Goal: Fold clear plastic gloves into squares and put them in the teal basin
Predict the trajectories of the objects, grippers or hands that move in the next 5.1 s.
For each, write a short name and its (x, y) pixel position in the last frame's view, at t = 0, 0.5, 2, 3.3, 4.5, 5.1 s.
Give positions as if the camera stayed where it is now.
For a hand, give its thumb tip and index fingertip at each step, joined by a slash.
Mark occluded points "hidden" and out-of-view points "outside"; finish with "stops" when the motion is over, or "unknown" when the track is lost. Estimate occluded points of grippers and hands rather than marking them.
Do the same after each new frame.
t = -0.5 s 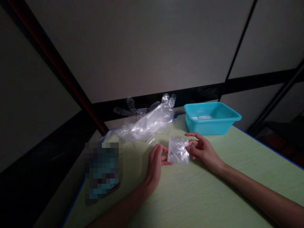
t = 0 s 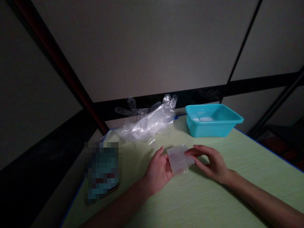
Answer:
folded clear plastic glove: (180, 159) (178, 156) (181, 162) (181, 156) (216, 144) (239, 137)
left hand: (167, 148)/(181, 152) (170, 152)/(177, 148) (173, 151)/(181, 151) (185, 171)/(191, 161) (193, 116)/(188, 120) (193, 124)/(193, 123)
right hand: (195, 160)/(194, 147) (190, 148)/(184, 143) (184, 159)/(178, 148) (186, 155)/(180, 141) (223, 144)/(210, 136) (242, 129)/(228, 119)

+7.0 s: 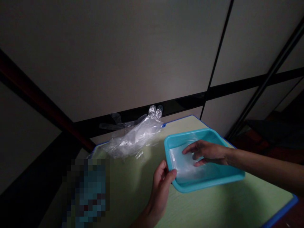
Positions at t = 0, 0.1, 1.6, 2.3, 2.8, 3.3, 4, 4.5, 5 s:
folded clear plastic glove: (185, 163) (185, 163) (184, 163) (181, 159) (185, 130) stops
teal plastic basin: (202, 160) (202, 160) (204, 160) (201, 155) (192, 130) stops
clear plastic glove: hidden hidden hidden hidden hidden hidden (139, 138) (138, 139) (142, 159)
left hand: (176, 169)/(176, 167) (176, 169)/(176, 167) (176, 169)/(176, 167) (174, 165)/(175, 162) (178, 132)/(173, 136) (176, 128)/(172, 134) (157, 169)/(155, 172) (157, 169)/(156, 167) (153, 168)/(149, 154)
right hand: (194, 159)/(184, 154) (193, 160)/(183, 154) (199, 173)/(190, 177) (194, 157)/(185, 159) (201, 136)/(197, 134) (200, 135)/(194, 131) (153, 154)/(150, 152) (157, 153)/(149, 150) (161, 195)/(146, 191)

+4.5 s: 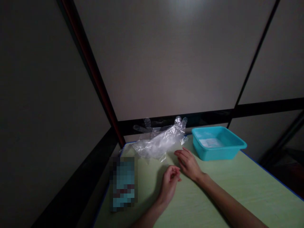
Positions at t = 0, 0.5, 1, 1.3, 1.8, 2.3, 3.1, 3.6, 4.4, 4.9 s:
clear plastic glove: (164, 143) (174, 159) (202, 188) (206, 199) (208, 203) (208, 198) (206, 199) (207, 202) (210, 209) (209, 208)
left hand: (182, 173)/(180, 172) (178, 172)/(173, 159) (173, 168)/(167, 156) (175, 169)/(165, 154) (191, 190)/(191, 172) (183, 189)/(184, 173) (185, 189)/(181, 171) (183, 192)/(178, 174) outside/(172, 213) (199, 182)/(197, 166)
right hand: (180, 159)/(173, 156) (190, 196)/(176, 188) (233, 198)/(226, 185) (244, 213)/(237, 199) (224, 201)/(215, 187) (190, 195)/(184, 176) (222, 212)/(227, 191) (222, 213)/(229, 192) (235, 206)/(222, 177) (198, 203)/(198, 177)

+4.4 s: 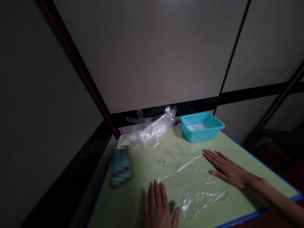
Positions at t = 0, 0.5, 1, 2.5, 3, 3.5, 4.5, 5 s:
left hand: (174, 207)/(163, 185) (184, 159)/(184, 148) (178, 160)/(178, 148) (180, 160)/(179, 147) (179, 159)/(178, 147) (180, 161)/(178, 146) (178, 167)/(176, 152) (177, 168)/(175, 152)
right hand: (212, 174)/(204, 154) (184, 175)/(185, 156) (193, 177)/(189, 156) (185, 163)/(187, 149) (208, 162)/(208, 148) unknown

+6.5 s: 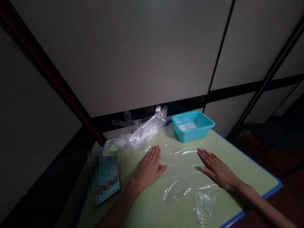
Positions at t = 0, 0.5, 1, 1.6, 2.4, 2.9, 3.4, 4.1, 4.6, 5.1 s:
clear plastic glove: (188, 178) (188, 177) (188, 176) (189, 176) (189, 176) (189, 176) (185, 174) stops
left hand: (167, 167)/(161, 150) (179, 163)/(174, 149) (175, 163)/(168, 147) (176, 166)/(169, 147) (177, 166)/(169, 147) unknown
right hand: (201, 170)/(198, 152) (201, 170)/(198, 152) (201, 170)/(198, 152) (175, 164)/(176, 146) (196, 165)/(193, 149) (199, 165)/(196, 148) (195, 166)/(194, 149) (195, 165)/(194, 149) unknown

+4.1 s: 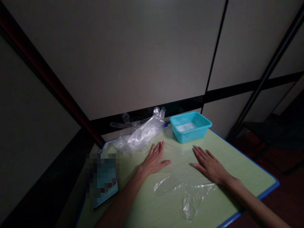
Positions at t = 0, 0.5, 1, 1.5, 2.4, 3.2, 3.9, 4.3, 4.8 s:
left hand: (170, 162)/(165, 143) (170, 162)/(164, 143) (171, 161)/(163, 143) (170, 167)/(162, 152) (172, 185)/(160, 162) (172, 183)/(161, 162) (172, 184)/(162, 161) (197, 208)/(183, 173) unknown

